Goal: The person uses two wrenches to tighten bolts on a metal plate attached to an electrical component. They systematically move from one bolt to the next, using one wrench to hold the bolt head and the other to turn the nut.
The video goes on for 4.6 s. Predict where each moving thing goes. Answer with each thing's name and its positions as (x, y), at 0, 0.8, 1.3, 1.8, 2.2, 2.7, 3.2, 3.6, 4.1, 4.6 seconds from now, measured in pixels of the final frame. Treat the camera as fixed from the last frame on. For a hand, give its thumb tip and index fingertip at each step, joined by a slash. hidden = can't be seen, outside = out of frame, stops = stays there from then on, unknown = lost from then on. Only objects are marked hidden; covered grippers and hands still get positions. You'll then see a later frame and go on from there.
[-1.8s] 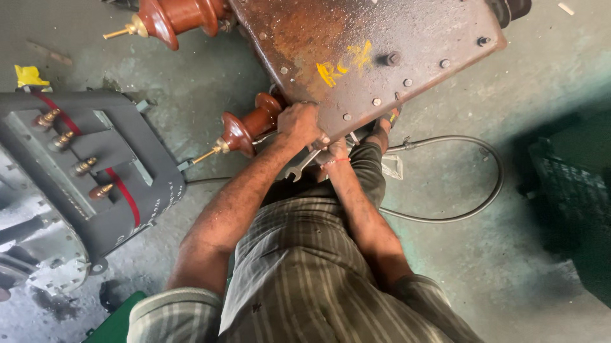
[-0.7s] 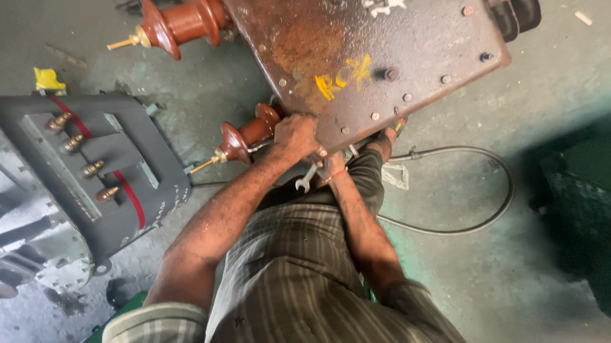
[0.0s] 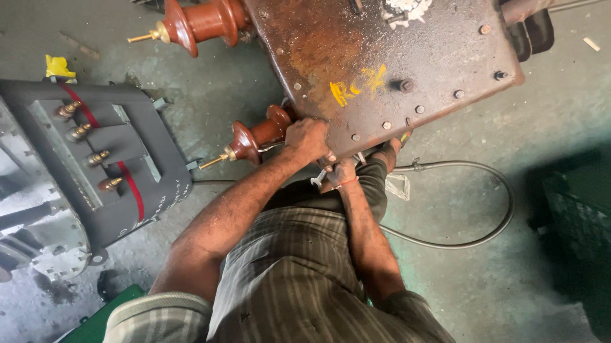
large silver open-end wrench: (324, 173) (317, 171) (312, 170) (313, 171) (316, 170) (316, 167) (310, 170) (311, 169) (315, 165) (317, 168)
left hand: (331, 157)/(323, 136) (329, 156)/(322, 138) (327, 151)/(322, 135) (330, 153)/(323, 132) (329, 154)/(322, 132) (330, 150)/(323, 131) (332, 151)/(324, 130) (333, 151)/(324, 129) (333, 148)/(326, 128) (331, 145)/(325, 127)
right hand: (329, 140)/(325, 143) (334, 137)/(324, 140) (337, 132)/(326, 134) (334, 130)/(322, 135) (339, 128)/(321, 132) (339, 131)/(327, 131) (343, 127)/(322, 129) (344, 129)/(327, 130) (339, 133)/(325, 129) (339, 115)/(322, 125)

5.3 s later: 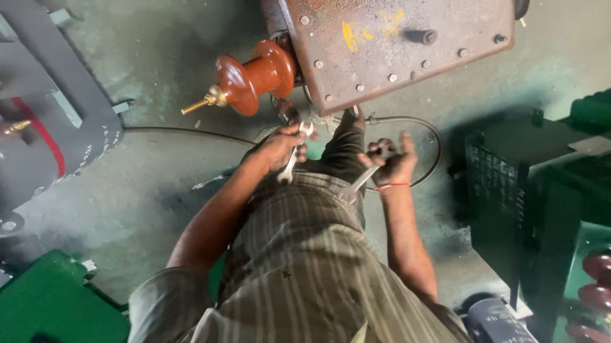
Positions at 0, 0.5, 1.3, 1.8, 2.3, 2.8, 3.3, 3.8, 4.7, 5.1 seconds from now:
small open-end wrench with yellow mark: (295, 152) (297, 126) (308, 132) (305, 139) (290, 178) (282, 177) (294, 132) (298, 126) (313, 137) (315, 134)
large silver open-end wrench: (364, 177) (360, 156) (365, 129) (349, 150) (333, 180) (327, 181) (342, 159) (344, 116) (342, 145) (352, 112)
left hand: (303, 136)/(312, 131) (315, 108)/(321, 110) (314, 88)/(318, 91) (313, 128)/(323, 116) (292, 174)/(307, 152) (285, 174)/(302, 149) (309, 121)/(317, 112) (314, 98)/(319, 98) (330, 87)/(341, 95) (339, 92)/(344, 102)
right hand: (391, 139)/(376, 147) (364, 168)/(359, 166) (378, 137)/(375, 126) (338, 160)/(344, 165) (319, 189)/(320, 190) (315, 190)/(318, 184) (339, 168)/(346, 162) (356, 121)/(359, 118) (344, 152)/(348, 152) (370, 116)/(368, 111)

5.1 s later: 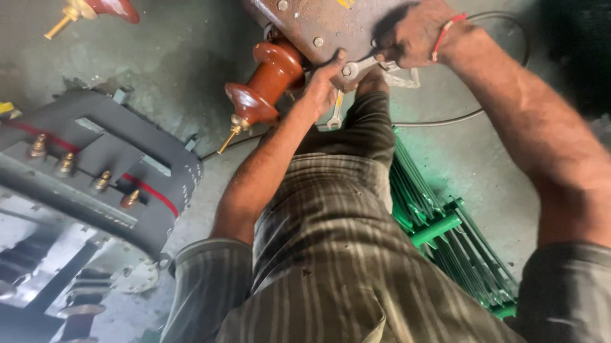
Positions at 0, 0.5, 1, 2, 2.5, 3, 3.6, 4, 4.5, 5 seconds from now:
small open-end wrench with yellow mark: (338, 106) (337, 108) (334, 104) (333, 106) (333, 108) (333, 111) (335, 104) (331, 104) (329, 118) (324, 97)
large silver open-end wrench: (368, 63) (372, 69) (343, 87) (365, 77) (340, 88) (366, 84) (368, 75) (345, 92) (424, 94) (488, 40)
left hand: (344, 50)/(357, 55) (356, 57)/(362, 57) (351, 50)/(359, 48) (353, 55)/(356, 52) unknown
right hand: (390, 58)/(386, 52) (383, 80)/(396, 72) (338, 111)/(350, 102) (367, 92)/(382, 76) (336, 106)/(344, 108) (372, 102)/(389, 94) (357, 91)/(377, 86) (341, 110)/(351, 115) (418, 108)/(439, 111) (476, 56)/(486, 67)

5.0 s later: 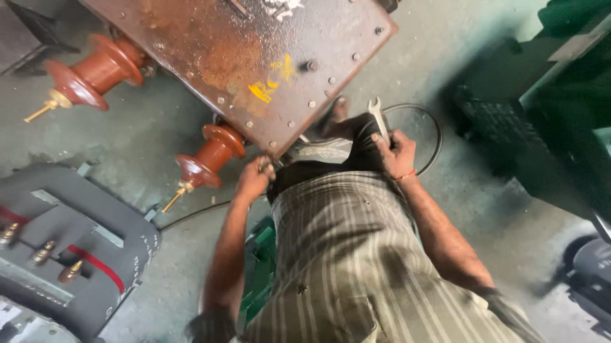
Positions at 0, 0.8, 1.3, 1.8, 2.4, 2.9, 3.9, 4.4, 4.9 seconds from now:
small open-end wrench with yellow mark: (266, 167) (367, 100) (373, 86) (378, 77) (389, 71) (398, 66) hidden hidden hidden
large silver open-end wrench: (381, 124) (366, 77) (381, 75) (388, 68) (389, 61) (388, 17) (400, 8) outside outside
left hand: (274, 165)/(274, 159) (350, 67)/(351, 69) (369, 53)/(376, 48) (368, 48)/(372, 51) (359, 60)/(360, 60) (360, 59)/(367, 57) (374, 43)/(372, 34) (369, 49)/(366, 38) (362, 40)/(364, 30)
right hand: (375, 135)/(386, 142) (384, 88)/(387, 98) (389, 91)/(389, 98) (391, 80)/(390, 94) (405, 60)/(410, 65) outside outside outside outside

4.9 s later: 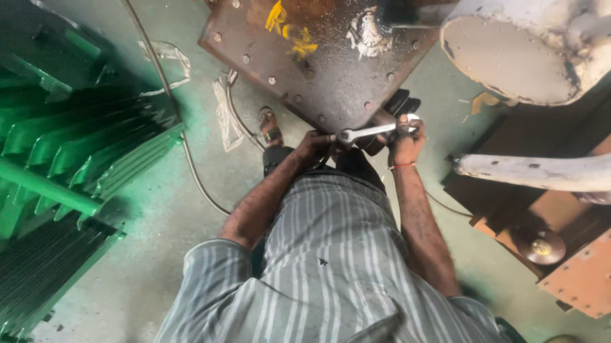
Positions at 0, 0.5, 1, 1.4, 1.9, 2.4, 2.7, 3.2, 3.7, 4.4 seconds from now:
small open-end wrench with yellow mark: hidden (334, 155) (330, 154) (327, 152) (323, 153) (319, 153) (315, 150) (321, 148) (328, 146) (310, 147)
large silver open-end wrench: (376, 131) (373, 135) (354, 110) (369, 112) (384, 121) (364, 163) (354, 163) (360, 160) (348, 110) (351, 94)
left hand: (335, 135)/(343, 135) (333, 135)/(339, 140) (340, 134)/(343, 131) (341, 132)/(347, 139) (327, 143)/(332, 143) (337, 140)/(344, 144) (338, 137)/(347, 143) (326, 135)/(330, 141) (332, 122)/(340, 132) (334, 118)/(341, 136)
right hand: (405, 116)/(407, 121) (397, 126)/(398, 127) (354, 87)/(357, 69) (369, 88)/(374, 83) (407, 104)/(412, 104) (389, 178)/(383, 178) (371, 181)/(368, 179) (383, 166)/(379, 170) (350, 85)/(352, 72) (346, 66)/(367, 48)

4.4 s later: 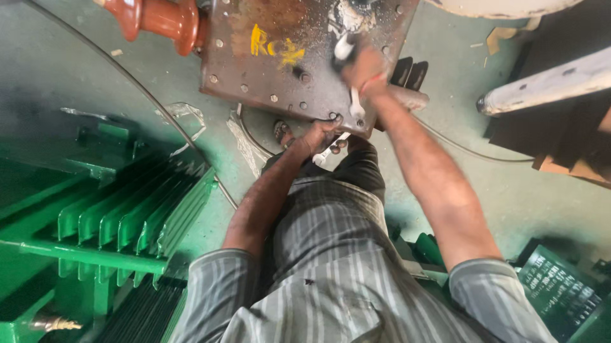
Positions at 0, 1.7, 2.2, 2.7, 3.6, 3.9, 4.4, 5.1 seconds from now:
large silver open-end wrench: (352, 84) hidden (369, 154) (359, 155) (410, 89) (378, 153) (367, 157) (336, 96)
left hand: (344, 112)/(356, 127) (338, 113)/(349, 130) (335, 116)/(348, 132) (335, 120)/(348, 135) (341, 116)/(354, 133) (338, 116)/(354, 129) (334, 118)/(344, 129) (339, 111)/(356, 126)

